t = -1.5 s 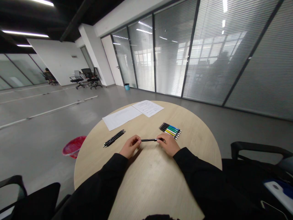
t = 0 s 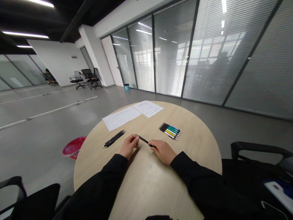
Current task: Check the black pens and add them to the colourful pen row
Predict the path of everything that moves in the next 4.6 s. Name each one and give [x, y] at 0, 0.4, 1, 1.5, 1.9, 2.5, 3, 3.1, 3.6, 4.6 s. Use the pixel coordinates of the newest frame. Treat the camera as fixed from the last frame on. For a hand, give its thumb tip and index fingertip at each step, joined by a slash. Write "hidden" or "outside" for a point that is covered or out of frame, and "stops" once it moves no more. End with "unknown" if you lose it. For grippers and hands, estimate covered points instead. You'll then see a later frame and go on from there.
black pen: [145, 141] [144, 140] [145, 141] [146, 141] [145, 141] [145, 142] [143, 141] [143, 140] [149, 141] [166, 135]
left hand: [140, 137]/[138, 141] [143, 136]/[144, 134] [145, 137]/[146, 135] [145, 137]/[147, 136] [145, 137]/[146, 136] [145, 138]/[147, 137] [142, 137]/[141, 137] [142, 136]/[140, 138] [141, 138]/[140, 139] [144, 145]/[143, 141]
right hand: [152, 148]/[148, 146] [149, 155]/[144, 153] [149, 155]/[145, 155] [149, 156]/[146, 156] [149, 156]/[146, 155] [149, 157]/[146, 157] [151, 154]/[147, 153] [152, 151]/[148, 150] [158, 145]/[158, 144] [173, 141]/[174, 142]

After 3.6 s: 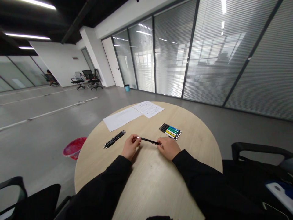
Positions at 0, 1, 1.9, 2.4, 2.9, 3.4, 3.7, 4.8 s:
black pen: [149, 141] [166, 135] [167, 135] [163, 134] stops
black pen: [116, 140] [116, 140] [116, 140] [116, 140] [115, 140] [115, 140] [119, 141] [143, 140]
left hand: [142, 138]/[140, 139] [144, 145]/[143, 141] [144, 145]/[143, 141] [141, 143]/[141, 141] [123, 138]/[123, 136] [123, 138]/[122, 135] [125, 139]/[125, 137] [143, 140]/[141, 140]
right hand: [159, 145]/[158, 144] [174, 141]/[174, 142] [175, 141]/[175, 140] [179, 135]/[180, 134] [169, 140]/[167, 140] [162, 146]/[159, 144] [158, 148]/[156, 147] [151, 142]/[149, 142]

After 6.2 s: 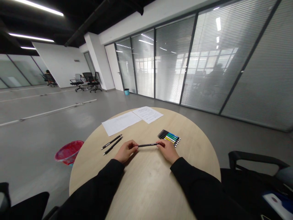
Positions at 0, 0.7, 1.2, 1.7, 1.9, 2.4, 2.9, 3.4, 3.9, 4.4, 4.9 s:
right hand: [158, 145]/[156, 144] [159, 145]/[156, 143] [160, 144]/[158, 144] [160, 144]/[158, 144] [160, 144]/[158, 144] [160, 144]/[159, 144] [161, 144]/[159, 145] [161, 143]/[160, 147] stops

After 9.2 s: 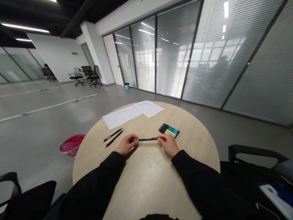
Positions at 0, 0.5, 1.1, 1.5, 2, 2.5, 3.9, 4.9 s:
black pen: [148, 139] [148, 140] [148, 139] [149, 138] [147, 142] [149, 140] [149, 139] [154, 136]
left hand: [140, 141]/[138, 141] [140, 141]/[138, 142] [139, 139]/[137, 145] [140, 140]/[139, 142] [139, 138]/[137, 146] [140, 140]/[139, 145] [140, 139]/[139, 143] [141, 144]/[143, 146]

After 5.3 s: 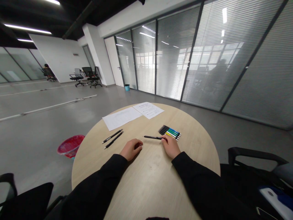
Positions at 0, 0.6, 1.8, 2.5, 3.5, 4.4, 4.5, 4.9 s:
thin pen refill: hidden hidden [142, 136] [144, 140] [149, 144] [152, 145] stops
left hand: [141, 147]/[143, 145] [141, 142]/[140, 143] [137, 139]/[136, 142] [139, 141]/[139, 144] [142, 144]/[141, 146] [138, 143]/[137, 145] stops
right hand: [163, 139]/[160, 139] [161, 141]/[157, 140] [162, 142]/[160, 141] [160, 143]/[158, 141] [158, 144]/[157, 145] [159, 148]/[160, 149] stops

